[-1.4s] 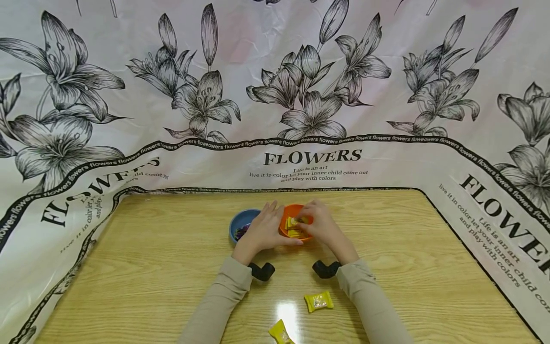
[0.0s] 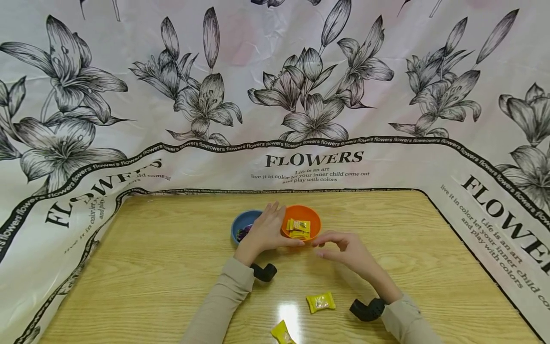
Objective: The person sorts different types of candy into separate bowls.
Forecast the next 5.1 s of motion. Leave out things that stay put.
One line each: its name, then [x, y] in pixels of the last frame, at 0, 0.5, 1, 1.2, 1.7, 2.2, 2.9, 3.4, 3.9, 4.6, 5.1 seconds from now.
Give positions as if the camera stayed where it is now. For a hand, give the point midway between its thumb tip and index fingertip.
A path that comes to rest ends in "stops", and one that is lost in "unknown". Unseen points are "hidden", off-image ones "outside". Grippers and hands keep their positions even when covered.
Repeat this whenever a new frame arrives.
yellow wrapped candy: [321, 302] [321, 302] [320, 302] [321, 301] [319, 292] [317, 255] [312, 218] [302, 226] stops
right hand: [319, 246] [321, 297] [320, 303] [320, 303] [320, 292] [318, 253] [313, 216] [303, 227] [302, 230] [291, 235] [273, 298]

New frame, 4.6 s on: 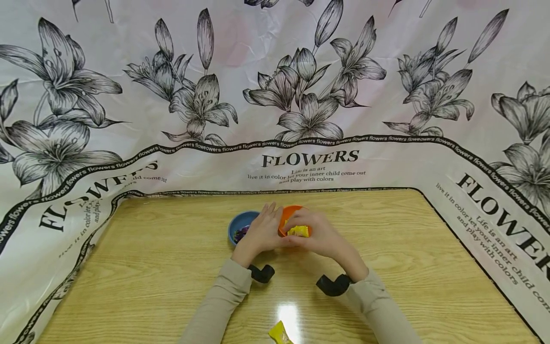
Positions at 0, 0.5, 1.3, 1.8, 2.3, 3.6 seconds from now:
yellow wrapped candy: [280, 335] [280, 335] [278, 337] [277, 338] [275, 320] [294, 223]
right hand: [287, 235] [269, 298] [278, 343] [276, 343] [277, 317] [301, 221]

